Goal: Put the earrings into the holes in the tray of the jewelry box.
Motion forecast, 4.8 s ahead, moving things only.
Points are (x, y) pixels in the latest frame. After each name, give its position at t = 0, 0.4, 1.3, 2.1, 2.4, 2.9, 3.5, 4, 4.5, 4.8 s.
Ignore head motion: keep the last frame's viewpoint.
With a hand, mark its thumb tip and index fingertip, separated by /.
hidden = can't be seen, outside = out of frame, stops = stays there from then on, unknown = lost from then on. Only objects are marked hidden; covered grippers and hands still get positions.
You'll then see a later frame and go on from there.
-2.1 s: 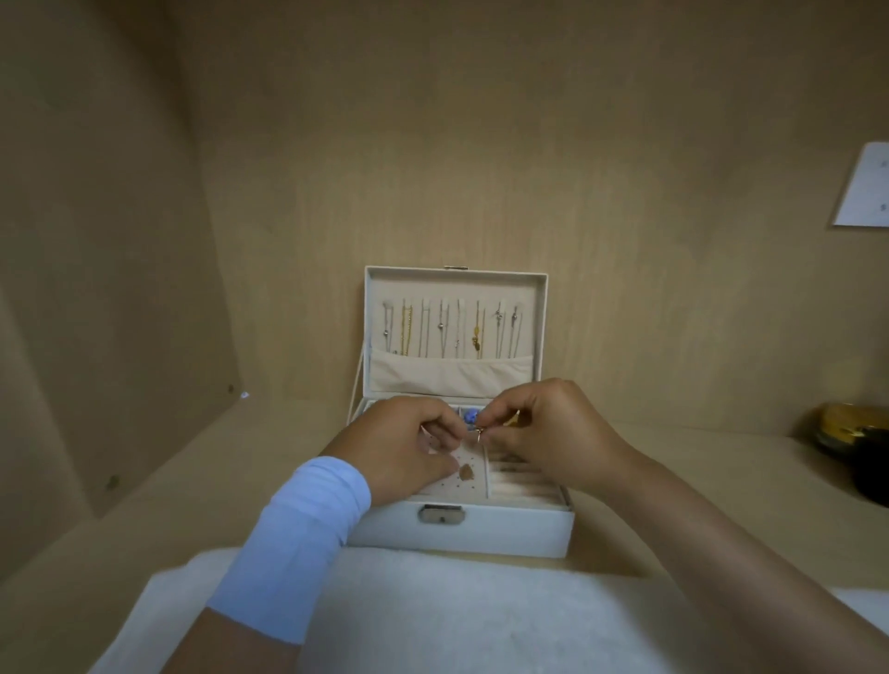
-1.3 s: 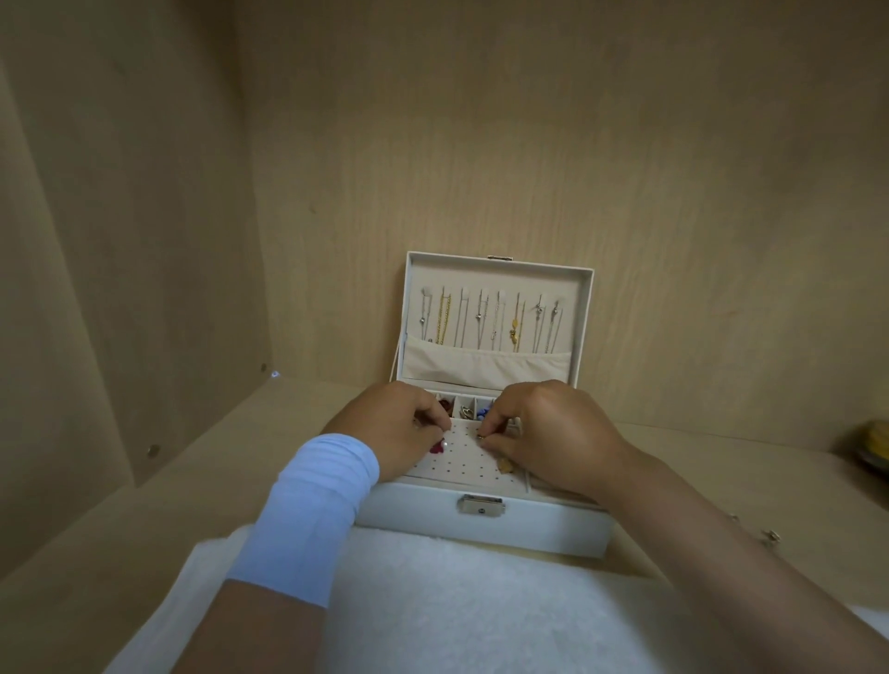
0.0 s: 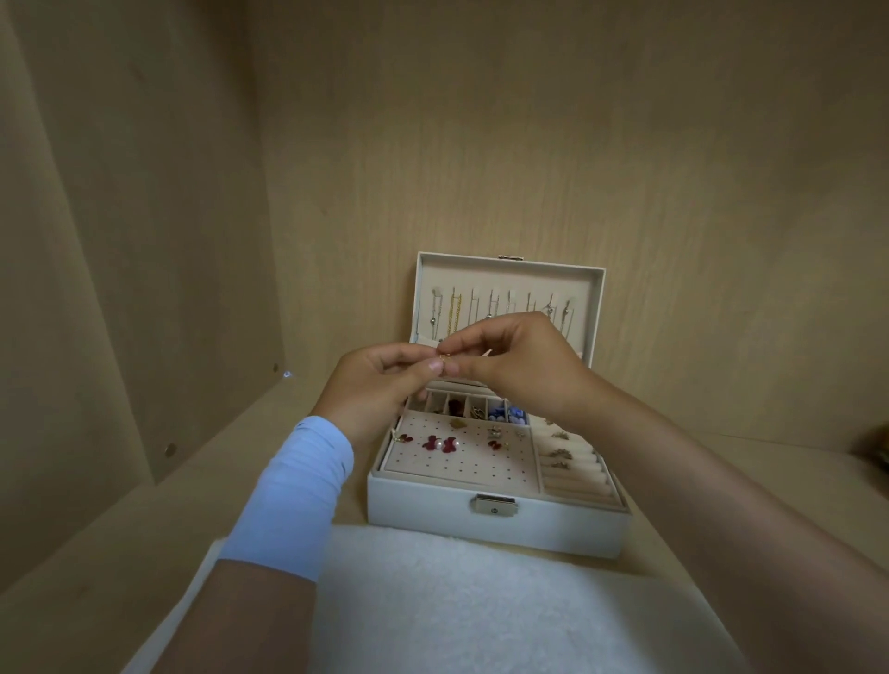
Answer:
gold fan-shaped earring: (442, 356) (453, 369) (464, 422) (463, 425) (462, 425) (469, 430) stops
small red earring: (495, 445) (495, 445) (495, 445) (495, 445) (495, 445) (495, 445) (494, 446) (492, 447) (488, 443) (480, 416)
left hand: (440, 362)/(446, 358) (447, 364)/(456, 381) (429, 416)/(465, 414) (429, 418)/(464, 413) (430, 417)/(465, 415) (429, 390)/(460, 390) (438, 388)/(465, 391) (453, 404)/(471, 406) (459, 407)/(476, 407) (453, 413)/(471, 412)
right hand: (448, 366)/(444, 351) (460, 371)/(453, 367) (467, 421)/(472, 425) (464, 425)/(468, 426) (469, 428)/(463, 429) (492, 427)/(484, 429) (492, 446)/(485, 445) (492, 456)/(478, 446) (491, 443)/(486, 447) (482, 417)/(482, 424)

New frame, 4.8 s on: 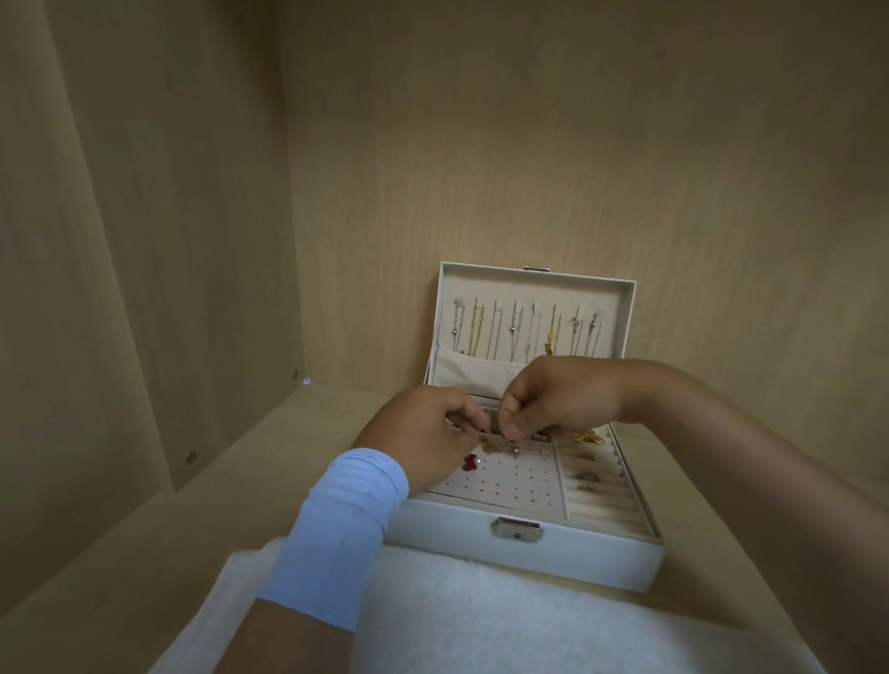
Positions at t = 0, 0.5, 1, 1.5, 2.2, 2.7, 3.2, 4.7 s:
small red earring: (503, 434) (438, 371) (438, 420) (415, 454) (423, 456) (426, 454) (426, 454) hidden
silver ring-shaped earring: hidden hidden hidden hidden hidden hidden (804, 558) (541, 456)
silver stud earring: hidden hidden hidden hidden hidden (871, 593) (874, 582) (641, 451)
left hand: (475, 429)/(494, 430) (442, 378)/(445, 376) (418, 414)/(420, 436) (410, 450)/(414, 442) (409, 424)/(427, 425) (610, 439)/(633, 443) (797, 530)/(804, 518) (534, 450)/(542, 456)
right hand: (505, 436)/(505, 442) (447, 371)/(438, 367) (432, 426)/(431, 422) (410, 457)/(412, 453) (429, 445)/(418, 453) (739, 462)/(724, 469) (859, 570)/(827, 558) (635, 455)/(622, 439)

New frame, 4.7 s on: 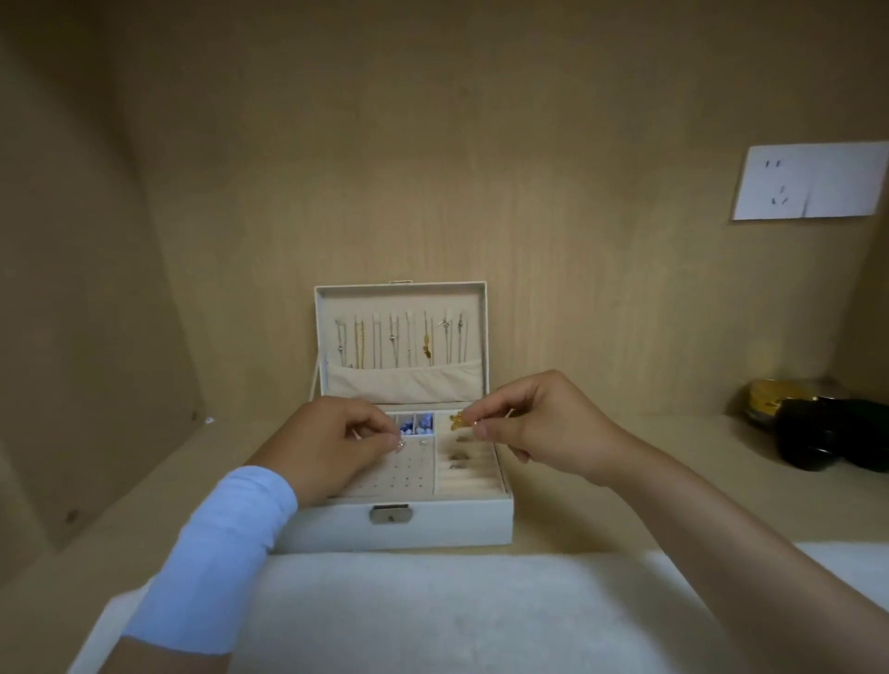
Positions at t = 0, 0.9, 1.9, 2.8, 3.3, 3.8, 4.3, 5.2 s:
silver ring-shaped earring: (400, 445) (383, 476) (386, 475) (365, 424) (388, 411) (417, 436) (419, 436) (425, 446)
silver stud earring: (467, 422) (358, 390) (396, 447) (393, 463) stops
left hand: (398, 441)/(402, 444) (357, 391)/(364, 379) (391, 469)/(401, 466) (364, 414)/(364, 427) (383, 402)/(395, 412) (394, 437)/(404, 440) (395, 438)/(407, 437) (633, 486)/(637, 485)
right hand: (478, 428)/(465, 417) (361, 393)/(362, 384) (401, 445)/(400, 446) (395, 459)/(401, 466) (393, 415)/(384, 408) (415, 439)/(415, 435) (426, 432)/(415, 433) (658, 507)/(643, 496)

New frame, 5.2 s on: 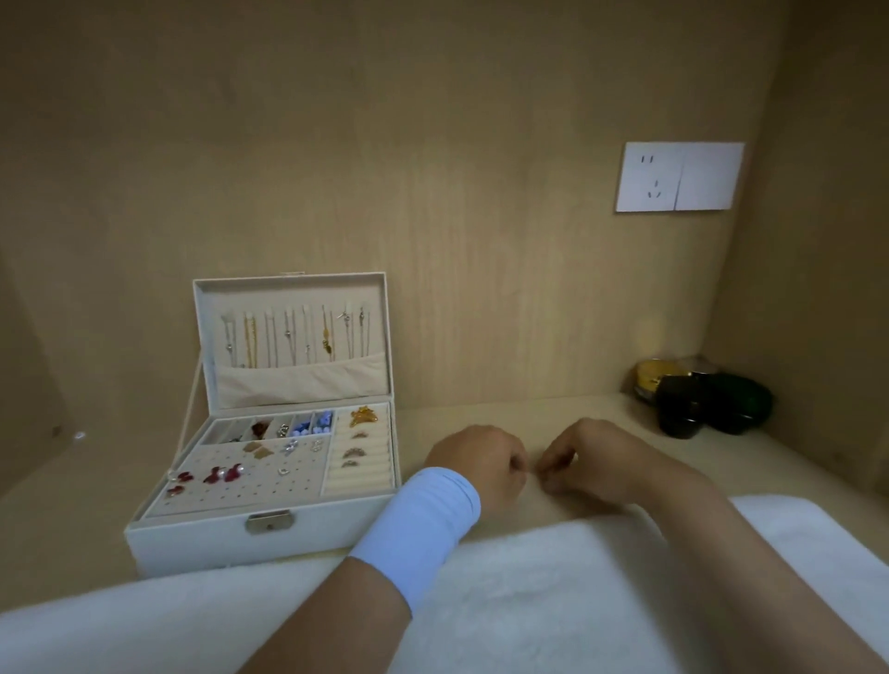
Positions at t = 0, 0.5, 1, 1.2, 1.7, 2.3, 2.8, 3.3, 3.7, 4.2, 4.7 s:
silver stud earring: (536, 472) (511, 445) (452, 400) (379, 397) (269, 400) (301, 457) (294, 467) hidden hidden hidden (297, 471)
left hand: (521, 468)/(527, 467) (506, 449)/(514, 446) (450, 407)/(450, 402) (377, 399)/(380, 399) (258, 404)/(270, 414) (267, 449)/(280, 450) (264, 457)/(278, 458) (158, 441)/(177, 431) (161, 477)/(174, 469) (161, 485)/(171, 487) (180, 400)/(177, 374)
right hand: (547, 486)/(535, 477) (514, 439)/(511, 448) (453, 393)/(458, 397) (383, 402)/(371, 391) (257, 412)/(250, 399) (289, 461)/(296, 458) (289, 464)/(307, 471) (264, 445)/(252, 446) (159, 472)/(173, 473) (175, 467)/(171, 475) (311, 371)/(303, 357)

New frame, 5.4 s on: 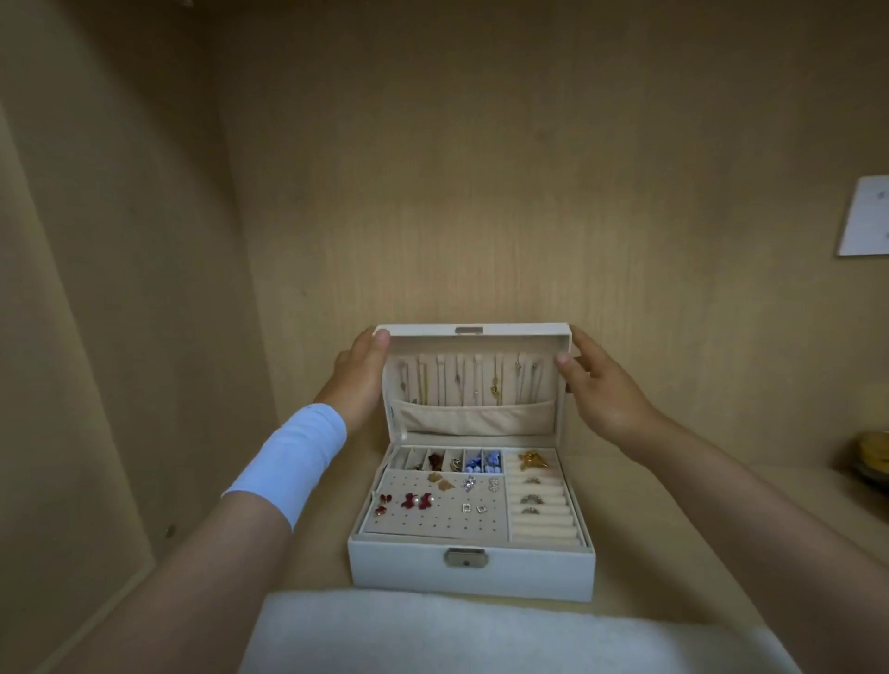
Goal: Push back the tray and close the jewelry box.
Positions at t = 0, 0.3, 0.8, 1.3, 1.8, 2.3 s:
white jewelry box: (472, 466) (472, 504) (471, 513) (475, 513) (385, 491) (319, 462)
left hand: (379, 320)/(383, 325) (362, 415)/(375, 413) (392, 525)/(400, 478) (464, 553)/(435, 470) (386, 479)/(370, 453) (310, 449)/(304, 428)
right hand: (556, 351)/(558, 325) (572, 445)/(558, 413) (584, 550)/(546, 482) (544, 542)/(553, 466) (428, 518)/(451, 453) (348, 486)/(375, 432)

